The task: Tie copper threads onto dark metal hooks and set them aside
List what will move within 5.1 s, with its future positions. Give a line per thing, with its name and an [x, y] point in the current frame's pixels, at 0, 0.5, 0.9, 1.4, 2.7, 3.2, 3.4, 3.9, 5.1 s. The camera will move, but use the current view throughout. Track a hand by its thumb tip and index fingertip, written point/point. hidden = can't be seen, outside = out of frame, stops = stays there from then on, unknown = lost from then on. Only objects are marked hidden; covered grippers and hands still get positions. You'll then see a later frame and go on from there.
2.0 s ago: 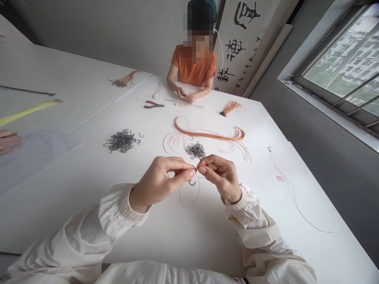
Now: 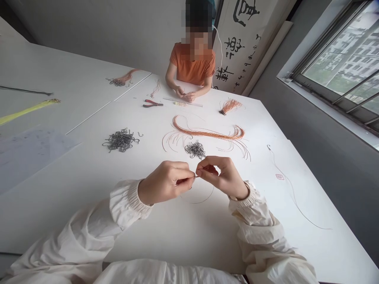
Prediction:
dark metal hook: [193, 179] [189, 167] [193, 178] [190, 168] [189, 172] [187, 168] [187, 166] [193, 182] [186, 180]
copper thread: [208, 196] [203, 191] [197, 177] [192, 171] [178, 180] [176, 180] [193, 178] [197, 176] [185, 188]
left hand: [192, 176]/[188, 189] [188, 167]/[188, 177] [192, 177]/[188, 190] [189, 168]/[189, 176] [190, 165]/[193, 174] [190, 164]/[190, 172] [188, 163]/[187, 172] [194, 179]/[192, 190] [197, 172]/[198, 179]
right hand: [199, 173]/[198, 176] [197, 174]/[196, 176] [198, 172]/[198, 175] [196, 175]/[195, 176] [199, 166]/[200, 170] [196, 168]/[197, 167] [196, 171]/[195, 172] [199, 174]/[199, 175] [198, 174]/[197, 176]

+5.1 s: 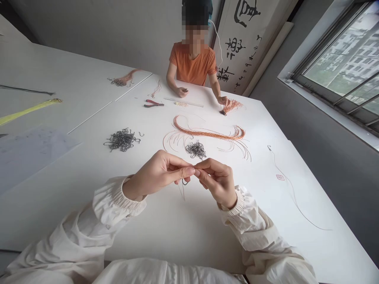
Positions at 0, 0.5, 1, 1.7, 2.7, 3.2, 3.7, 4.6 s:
dark metal hook: [184, 180] [185, 180] [174, 159] [182, 170] [183, 167] [181, 168] [179, 166] [179, 164]
copper thread: [183, 188] [191, 165] [200, 198] [189, 175] [221, 148] [237, 148] [226, 164] [219, 151]
left hand: [195, 172]/[197, 179] [197, 173]/[197, 179] [182, 148]/[181, 159] [191, 161]/[189, 173] [191, 161]/[189, 171] [190, 160]/[188, 171] [190, 157]/[188, 165] [188, 154]/[185, 166]
right hand: [196, 174]/[195, 175] [198, 177]/[197, 175] [194, 180]/[192, 171] [197, 164]/[196, 157] [276, 130]/[273, 135] [301, 134]/[300, 139] [263, 147]/[261, 151] [194, 187]/[192, 191]

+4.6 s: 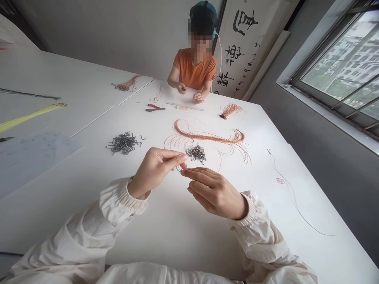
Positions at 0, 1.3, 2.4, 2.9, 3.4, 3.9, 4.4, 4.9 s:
dark metal hook: [179, 167] [180, 171] [181, 174] [181, 176] [181, 180] [181, 177] [185, 178] [191, 169]
copper thread: [218, 154] [242, 149] [248, 147] [247, 155] [253, 164] [203, 184] [202, 189] [199, 186]
left hand: [188, 157]/[185, 169] [190, 161]/[190, 168] [192, 164]/[192, 175] [193, 166]/[191, 178] [192, 168]/[189, 180] [192, 168]/[192, 177] [189, 171]/[197, 174] [193, 170]/[196, 170]
right hand: [193, 190]/[191, 194] [313, 140]/[312, 139] [320, 143]/[321, 144] [323, 143]/[326, 145] [349, 159]/[353, 159] [232, 173]/[226, 160] [200, 174]/[198, 177] [200, 170]/[201, 174]

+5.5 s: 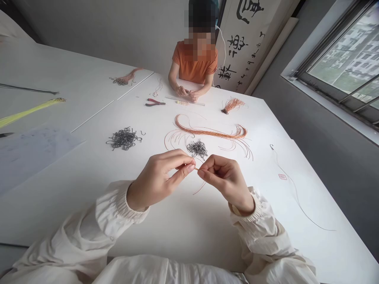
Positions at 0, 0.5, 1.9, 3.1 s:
dark metal hook: [195, 167] [192, 167] [198, 168] [199, 174]
copper thread: [201, 186] [196, 185] [200, 187] [202, 200]
left hand: [193, 167]/[195, 172] [191, 165]/[192, 170] [190, 168]/[201, 168] [192, 177]/[202, 179]

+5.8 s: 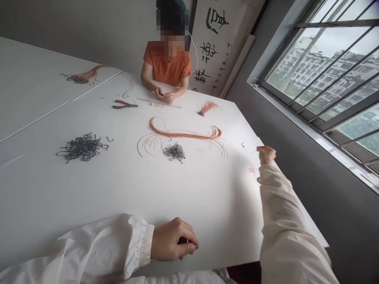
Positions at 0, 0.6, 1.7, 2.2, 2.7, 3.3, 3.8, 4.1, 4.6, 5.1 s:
copper thread: [253, 167] hidden [263, 188] stops
copper thread: hidden hidden hidden [164, 128] [188, 147] [132, 129] [139, 138] [146, 147] [120, 179] [133, 177]
left hand: [195, 250]/[199, 257] [193, 243]/[200, 247] [195, 244]/[199, 245] [191, 220]/[195, 221] [142, 141]/[146, 139] [37, 99]/[37, 99] unknown
right hand: [262, 143]/[262, 147] [245, 145]/[247, 148] [168, 134]/[165, 133] [167, 127]/[167, 128] [154, 151]/[151, 154] [196, 142]/[194, 144] [196, 141]/[195, 142] [178, 141]/[176, 143] [172, 139]/[172, 140] [172, 137]/[168, 131]

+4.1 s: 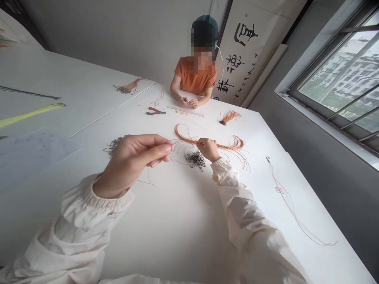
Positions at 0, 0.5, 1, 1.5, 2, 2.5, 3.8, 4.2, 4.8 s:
copper thread: [175, 147] [151, 173] [159, 173] [164, 183] [171, 186] [172, 182] [198, 180] [177, 175] [178, 185]
dark metal hook: hidden [192, 141] [193, 143] [190, 153] [188, 157] [183, 168] [173, 190] [126, 221] [168, 138]
left hand: [170, 150]/[172, 152] [172, 150]/[175, 154] [174, 144]/[176, 148] [185, 157]/[189, 158] [181, 153]/[186, 167] [186, 167]/[188, 173] [178, 184]/[181, 205] [134, 196]/[130, 222] [168, 140]/[176, 141]
right hand: [198, 145]/[196, 147] [192, 143]/[192, 143] [196, 140]/[193, 135] [195, 152]/[195, 149] [195, 157]/[194, 155] [193, 165]/[192, 162] [186, 149]/[181, 151] [206, 140]/[208, 130] [188, 183]/[186, 137]

